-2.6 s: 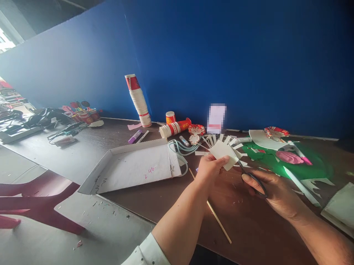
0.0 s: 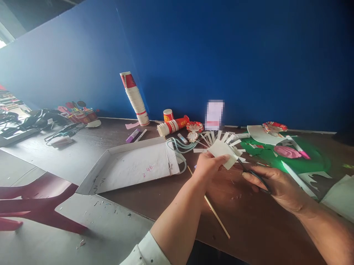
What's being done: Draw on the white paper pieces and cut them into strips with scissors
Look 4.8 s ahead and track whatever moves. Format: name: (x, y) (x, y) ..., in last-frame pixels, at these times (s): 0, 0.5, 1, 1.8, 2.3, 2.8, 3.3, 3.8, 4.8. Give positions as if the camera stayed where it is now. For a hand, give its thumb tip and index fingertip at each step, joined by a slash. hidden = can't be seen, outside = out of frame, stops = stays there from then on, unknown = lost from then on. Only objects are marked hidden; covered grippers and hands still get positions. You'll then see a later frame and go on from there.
white paper piece: (223, 153) (223, 153) (227, 155) (231, 155) (233, 155) (233, 155) (233, 155) (231, 155) (228, 153)
left hand: (232, 155)/(228, 155) (231, 154)/(228, 155) (235, 155)/(229, 155) (230, 147)/(225, 154) (231, 148)/(226, 156) (231, 148)/(225, 157) (231, 148)/(226, 155) (229, 147)/(226, 154) (236, 152)/(227, 156)
right hand: (240, 173)/(233, 169) (240, 171)/(234, 171) (239, 169)/(247, 183) (245, 169)/(255, 186) (246, 169)/(256, 185) (245, 169)/(256, 186) (244, 169)/(250, 181) (243, 168)/(242, 175) (240, 168)/(244, 179)

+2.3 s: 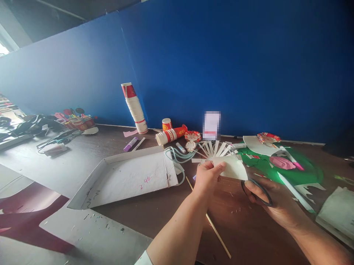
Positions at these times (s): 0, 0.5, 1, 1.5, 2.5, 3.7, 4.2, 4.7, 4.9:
left hand: (229, 160)/(224, 168) (229, 160)/(223, 169) (228, 160)/(224, 167) (227, 160)/(223, 166) (233, 165)/(225, 167) (233, 164)/(225, 169) (236, 167)/(227, 171) stops
right hand: (244, 182)/(254, 199) (243, 182)/(254, 199) (242, 181)/(249, 194) (241, 181)/(241, 187) (238, 181)/(242, 192) unknown

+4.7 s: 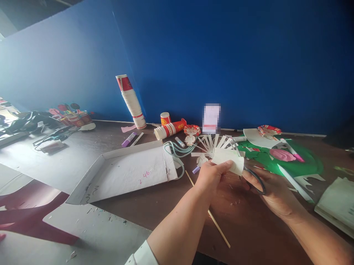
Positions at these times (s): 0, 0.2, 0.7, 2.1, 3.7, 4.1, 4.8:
black-handled scissors: (247, 172) (247, 171) (245, 171) (244, 171) (240, 171) stops
white paper piece: (228, 160) (228, 160) (227, 158) (224, 155) (220, 154) stops
left hand: (237, 159)/(227, 164) (236, 160)/(227, 164) (234, 157)/(225, 163) (226, 153)/(217, 162) (220, 149)/(214, 161) (229, 156)/(222, 160) (230, 159)/(225, 159)
right hand: (241, 171)/(247, 185) (240, 170)/(248, 187) (243, 172)/(249, 188) (240, 172)/(248, 188) (237, 176)/(232, 177) (235, 179)/(227, 172) unknown

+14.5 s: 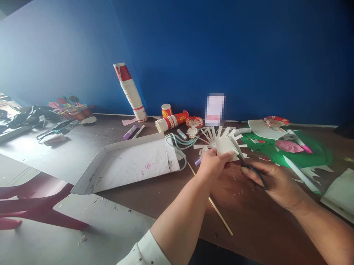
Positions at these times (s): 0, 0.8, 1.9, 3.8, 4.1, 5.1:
black-handled scissors: (244, 162) hidden (242, 164) (242, 162) (238, 156) (234, 140)
white paper piece: (226, 146) (226, 147) (223, 145) (224, 145) (220, 141) (221, 127)
left hand: (238, 150)/(231, 153) (237, 150)/(230, 154) (232, 149)/(227, 153) (230, 150)/(226, 154) (229, 144)/(225, 148) (228, 131)/(225, 133)

